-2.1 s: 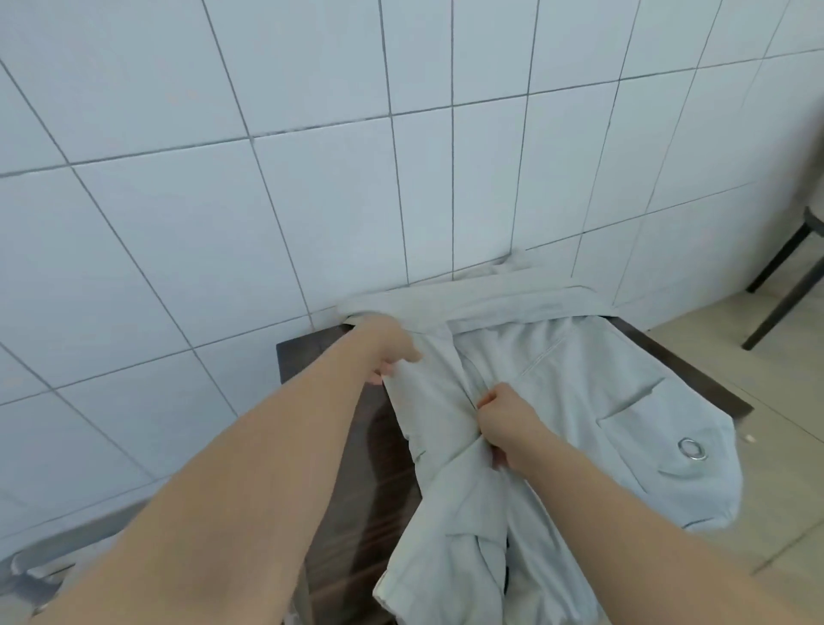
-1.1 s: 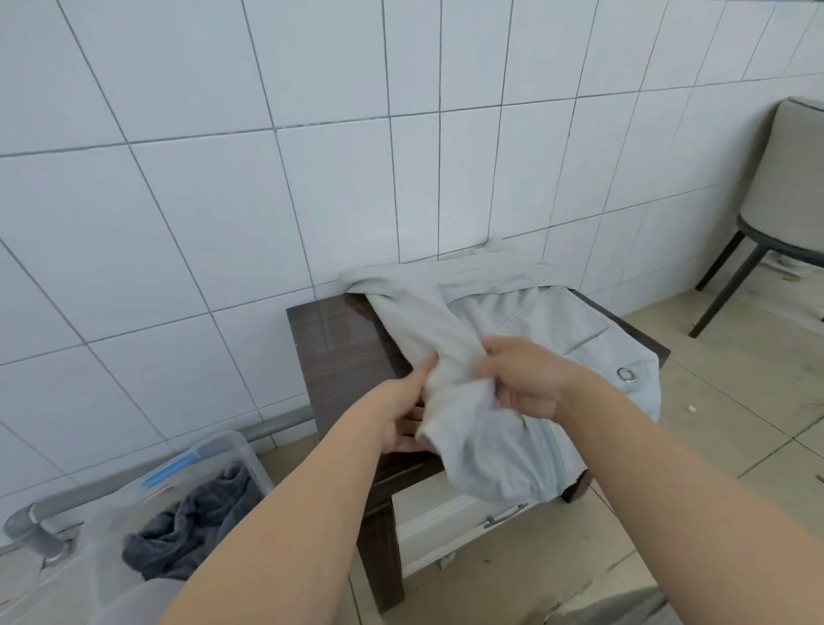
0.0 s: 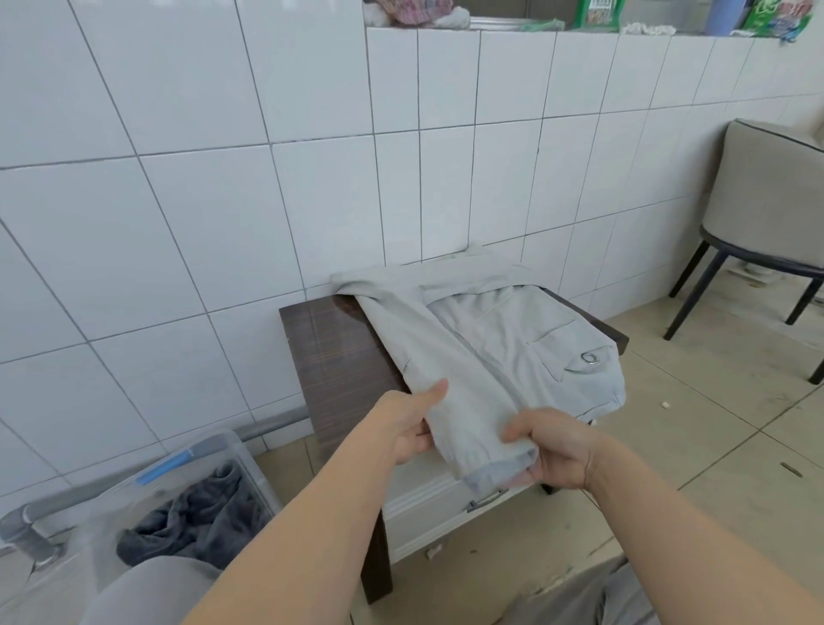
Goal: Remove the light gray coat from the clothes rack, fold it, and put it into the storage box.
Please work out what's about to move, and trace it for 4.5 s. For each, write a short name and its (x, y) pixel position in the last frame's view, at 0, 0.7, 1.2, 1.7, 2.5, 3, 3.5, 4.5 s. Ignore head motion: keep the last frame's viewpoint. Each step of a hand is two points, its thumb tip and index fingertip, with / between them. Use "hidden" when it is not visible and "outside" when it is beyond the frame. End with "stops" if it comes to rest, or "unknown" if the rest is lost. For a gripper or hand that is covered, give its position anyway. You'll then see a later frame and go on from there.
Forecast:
light gray coat: (483, 354) (440, 355) (432, 345) (420, 325) (441, 345) (453, 335) (459, 337) (441, 375)
left hand: (454, 388)/(452, 404) (394, 424)/(370, 439) (314, 312)/(320, 296) (340, 262)/(332, 268) (399, 299)/(373, 282) (409, 286)/(394, 276) (429, 286)/(404, 293) (385, 375)/(384, 365)
right hand: (498, 445)/(476, 438) (416, 410)/(411, 390) (384, 291)/(392, 280) (393, 252)/(407, 265) (447, 306)/(455, 296) (493, 231)/(523, 230) (512, 216)/(541, 219) (427, 352)/(445, 359)

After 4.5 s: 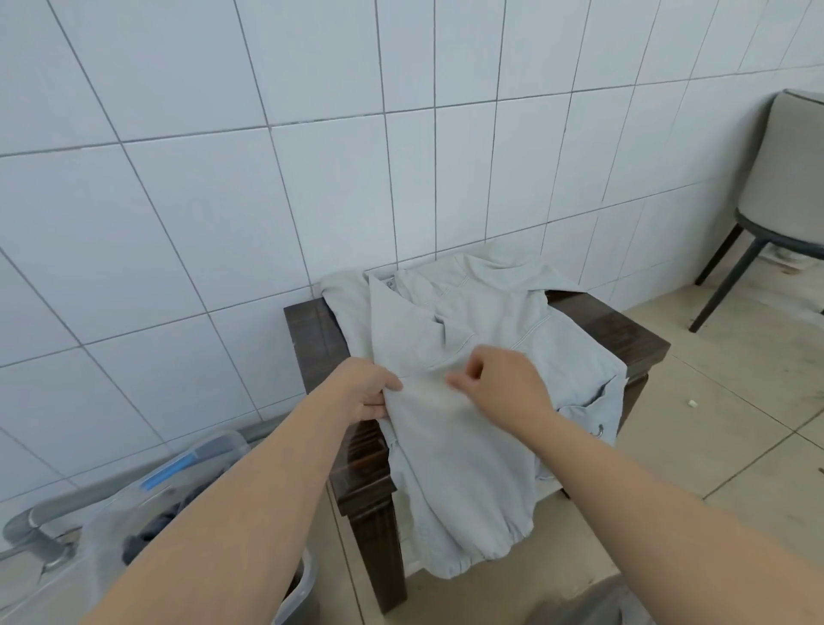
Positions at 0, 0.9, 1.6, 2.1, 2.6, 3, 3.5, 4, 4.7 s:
light gray coat: (463, 393) (455, 367) (460, 363) (483, 357) (476, 347) (457, 325) (439, 356) (478, 384) (508, 410)
left hand: (400, 391)/(398, 378) (382, 291)/(367, 306) (409, 305)/(397, 288) (460, 309)/(441, 292) (459, 314)/(439, 294) (398, 247)/(404, 264) (367, 287)/(355, 269) (489, 371)/(504, 299) (547, 411)/(566, 369)
right hand: (448, 368)/(469, 377) (428, 315)/(444, 323) (447, 310)/(457, 314) (537, 292)/(548, 298) (513, 248)/(516, 249) (422, 238)/(433, 258) (444, 334)/(448, 293) (615, 339)/(611, 328) (665, 371)/(653, 349)

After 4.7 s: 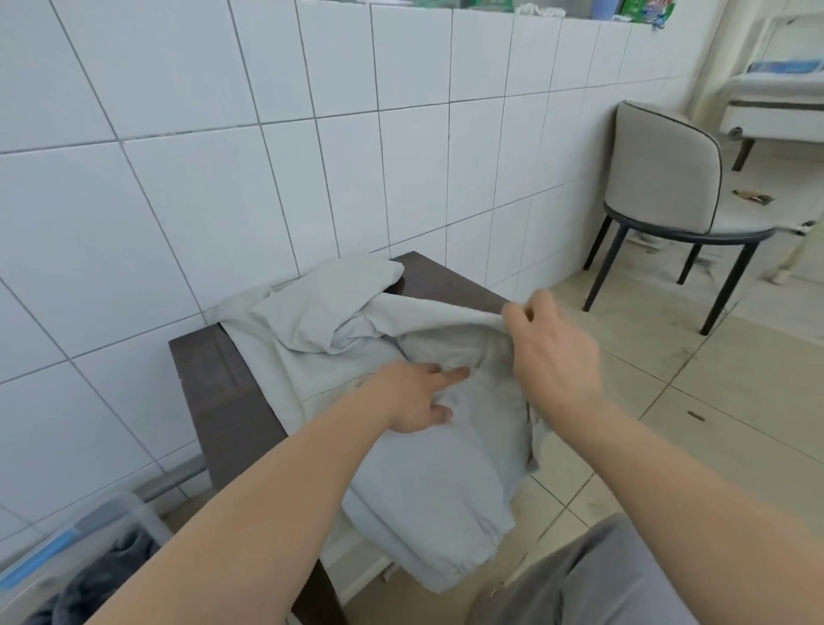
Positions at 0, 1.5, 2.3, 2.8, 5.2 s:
light gray coat: (412, 412) (359, 377) (329, 385) (320, 374) hidden
left hand: (450, 406)/(465, 363) (352, 308)/(326, 276) (250, 330)/(224, 276) (86, 331)/(85, 337) unknown
right hand: (541, 352)/(528, 333) (376, 309)/(371, 307) (319, 321)/(327, 317) (305, 299)/(315, 292) unknown

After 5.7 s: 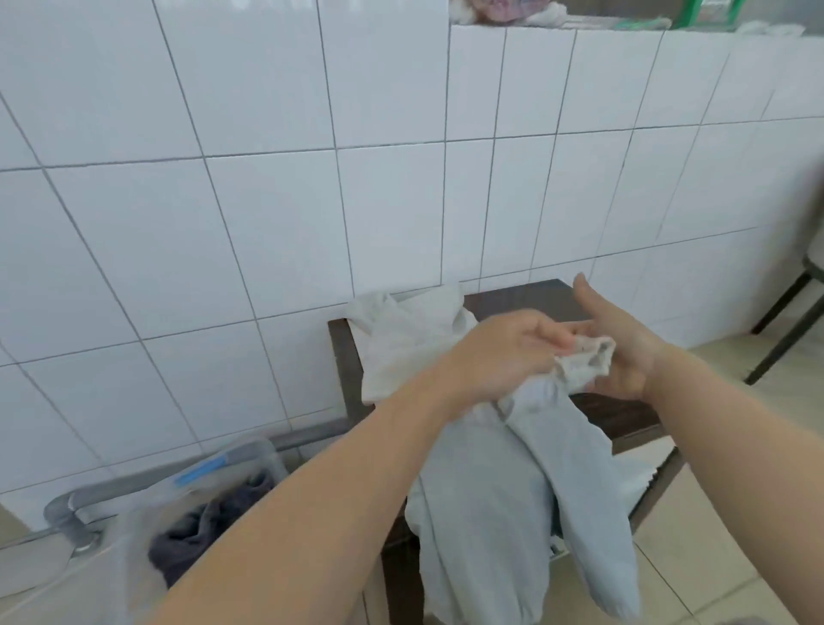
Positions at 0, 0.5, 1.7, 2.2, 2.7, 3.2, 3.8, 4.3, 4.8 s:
light gray coat: (476, 438) (480, 436) (488, 426) (461, 396) (461, 409) (476, 435) (492, 465) (520, 497) (546, 512)
left hand: (569, 369)/(579, 361) (405, 357)/(360, 364) (439, 337)/(427, 343) (439, 352)/(422, 347) (430, 336)/(412, 324) (457, 377)/(447, 350) (467, 449)/(408, 448) (487, 544)/(465, 522) (514, 575)/(508, 535)
right hand: (563, 285)/(518, 345) (480, 413)/(497, 406) (467, 317)/(500, 315) (445, 309)/(430, 300) (440, 316)/(447, 303) (463, 375)/(457, 350) (560, 471)/(612, 452) (609, 550)/(583, 526) (673, 556)/(610, 502)

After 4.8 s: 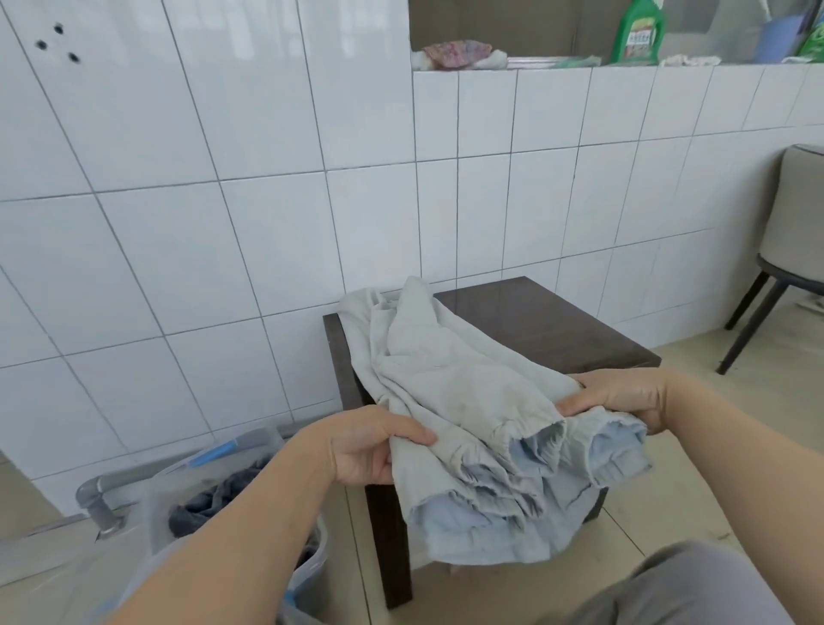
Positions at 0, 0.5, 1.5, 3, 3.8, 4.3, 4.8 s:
light gray coat: (470, 412) (452, 326) (417, 352) (459, 352) (370, 360) (330, 357) (330, 352)
left hand: (440, 446)/(445, 434) (359, 323)/(383, 331) (363, 326)/(340, 312) (391, 394)/(398, 382) (349, 385)/(317, 387) (252, 388)/(252, 384) (258, 348)/(259, 357)
right hand: (548, 425)/(525, 413) (538, 264)/(529, 288) (444, 313)/(462, 296) (546, 301)/(532, 332) (406, 375)/(409, 376) (436, 295)/(454, 320) (427, 309)/(433, 311)

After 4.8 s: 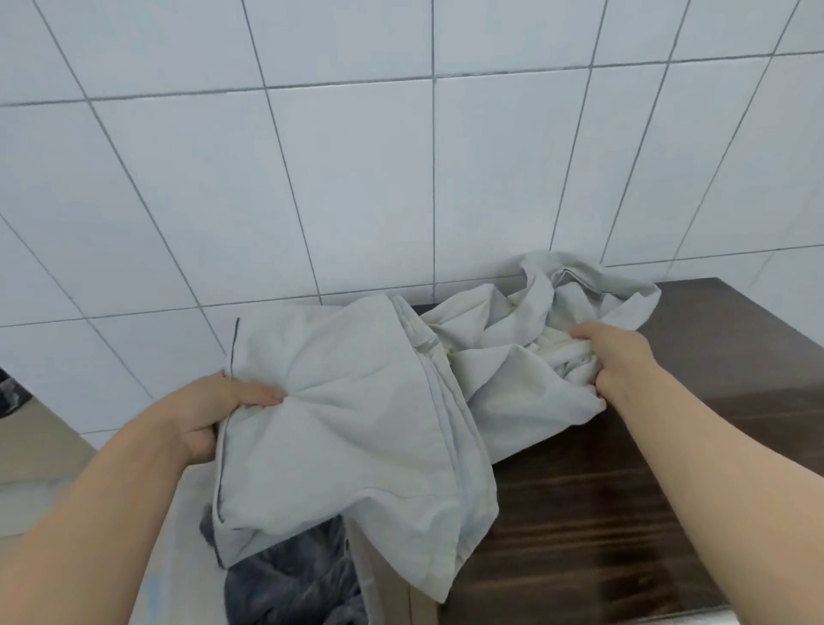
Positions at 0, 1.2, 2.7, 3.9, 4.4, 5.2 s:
light gray coat: (412, 399) (618, 475) (635, 465) (598, 459) (643, 475) (781, 535)
left hand: (294, 417)/(304, 394) (481, 427)/(460, 419) (539, 456)/(531, 422) (487, 456)/(457, 393) (498, 402)/(492, 374) outside
right hand: (572, 335)/(579, 337) (749, 443)/(737, 462) (649, 434)/(629, 405) (542, 445)/(550, 381) (558, 395)/(578, 432) outside

